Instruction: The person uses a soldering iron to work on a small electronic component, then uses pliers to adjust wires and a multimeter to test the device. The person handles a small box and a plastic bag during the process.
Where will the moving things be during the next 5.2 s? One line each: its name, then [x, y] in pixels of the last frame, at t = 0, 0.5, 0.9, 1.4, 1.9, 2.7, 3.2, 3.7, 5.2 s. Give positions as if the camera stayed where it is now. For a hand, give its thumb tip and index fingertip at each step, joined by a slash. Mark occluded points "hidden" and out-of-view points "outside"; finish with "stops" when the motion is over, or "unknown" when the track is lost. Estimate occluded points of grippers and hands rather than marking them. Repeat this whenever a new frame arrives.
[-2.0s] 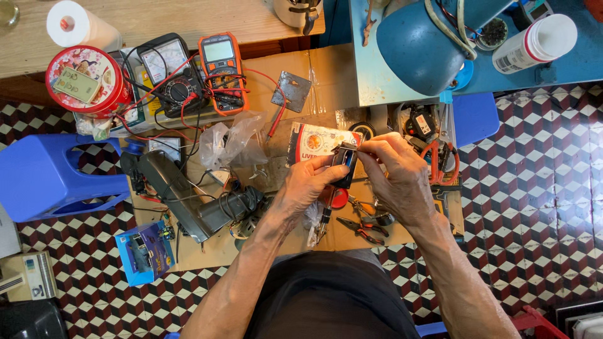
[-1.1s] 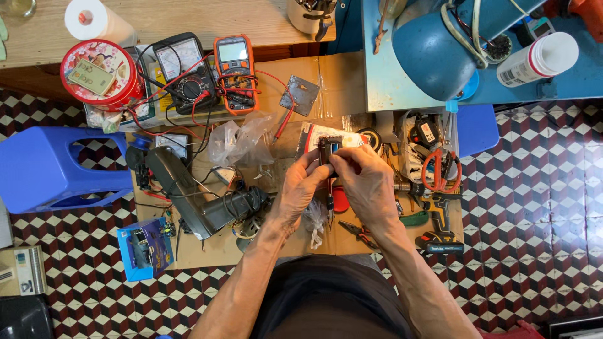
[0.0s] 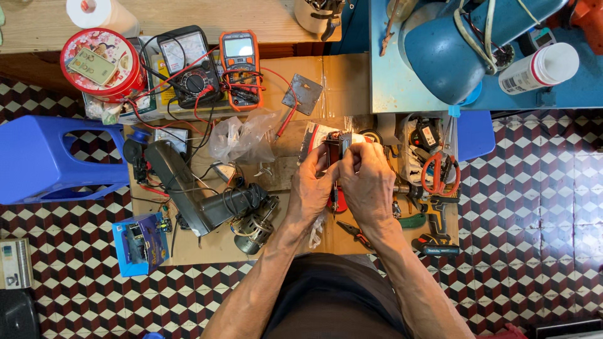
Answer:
black and copper soldering gun body: [334, 153] [337, 148] [335, 147] [341, 155] [328, 154] [326, 152] [332, 150] [334, 150] [334, 136]
small blue card piece: [341, 144] [341, 143] [341, 142] [345, 153] [332, 149] [335, 144] [342, 143] [343, 147] [372, 159]
small white card piece: [347, 141] [349, 136] [352, 141] [373, 146] [364, 151] [350, 158] hidden hidden hidden
left hand: [342, 161]/[338, 142] [345, 156]/[340, 140] [341, 154]/[339, 139] [339, 161]/[343, 150] [331, 165]/[326, 149] [334, 164]/[321, 146] [340, 161]/[329, 142] [340, 161]/[333, 143] [323, 141]/[328, 117]
right hand: [347, 152]/[352, 152] [351, 147]/[351, 149] [358, 142]/[362, 144] [381, 141]/[381, 134] [337, 158]/[343, 154] [338, 152]/[343, 153] [345, 152]/[346, 150] [348, 152]/[353, 149] [383, 163]/[380, 164]

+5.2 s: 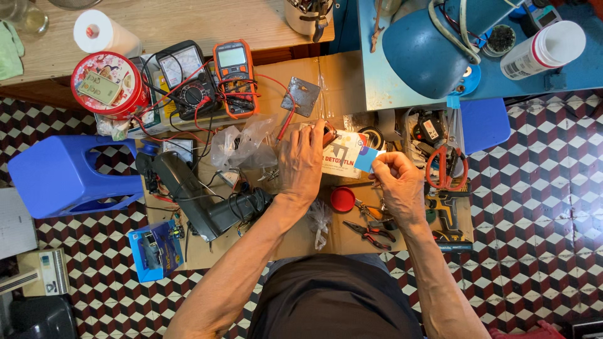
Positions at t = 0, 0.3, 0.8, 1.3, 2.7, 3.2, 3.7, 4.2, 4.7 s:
small blue card piece: [367, 158] [362, 165] [351, 177] [333, 192] [337, 217] [346, 213] [356, 209] [322, 230] [293, 194]
small white card piece: hidden hidden [369, 169] [365, 187] [340, 217] [348, 211] [355, 206] [321, 229] [293, 192]
left hand: [316, 144]/[318, 119] [327, 159]/[317, 119] [333, 178]/[328, 162] [331, 191]/[334, 190] [341, 227]/[335, 200] [332, 215]/[335, 206] [344, 207]/[345, 203] [316, 233]/[312, 228] [291, 185]/[288, 179]
right hand: [377, 162]/[374, 163] [373, 168]/[370, 168] [365, 180]/[364, 179] [366, 191]/[373, 172] [344, 220]/[349, 212] [340, 230]/[345, 219] [364, 206]/[363, 203] [374, 141]/[383, 136] [405, 191]/[405, 171]

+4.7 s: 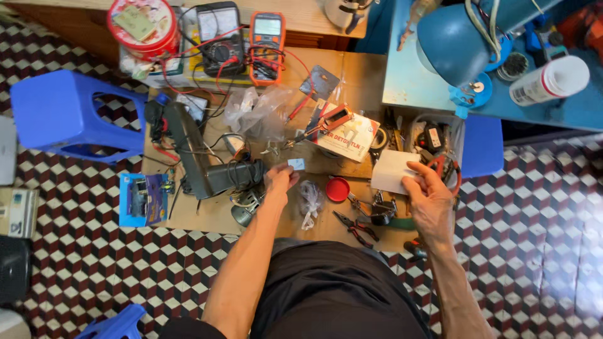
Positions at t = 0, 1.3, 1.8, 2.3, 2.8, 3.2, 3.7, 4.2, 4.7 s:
translucent white paper sheet: [394, 172] [319, 220] [319, 206] [321, 205] [336, 168] [346, 149] stops
left hand: [295, 156]/[293, 152] [309, 199]/[312, 192] [307, 197]/[311, 184] [306, 190]/[311, 180] [320, 157]/[326, 155] [329, 141]/[334, 142] stops
right hand: [405, 175]/[408, 158] [333, 210]/[334, 204] [335, 197]/[334, 195] [338, 194]/[338, 191] [355, 160]/[352, 159] [362, 137]/[359, 139] [363, 133]/[358, 137] stops

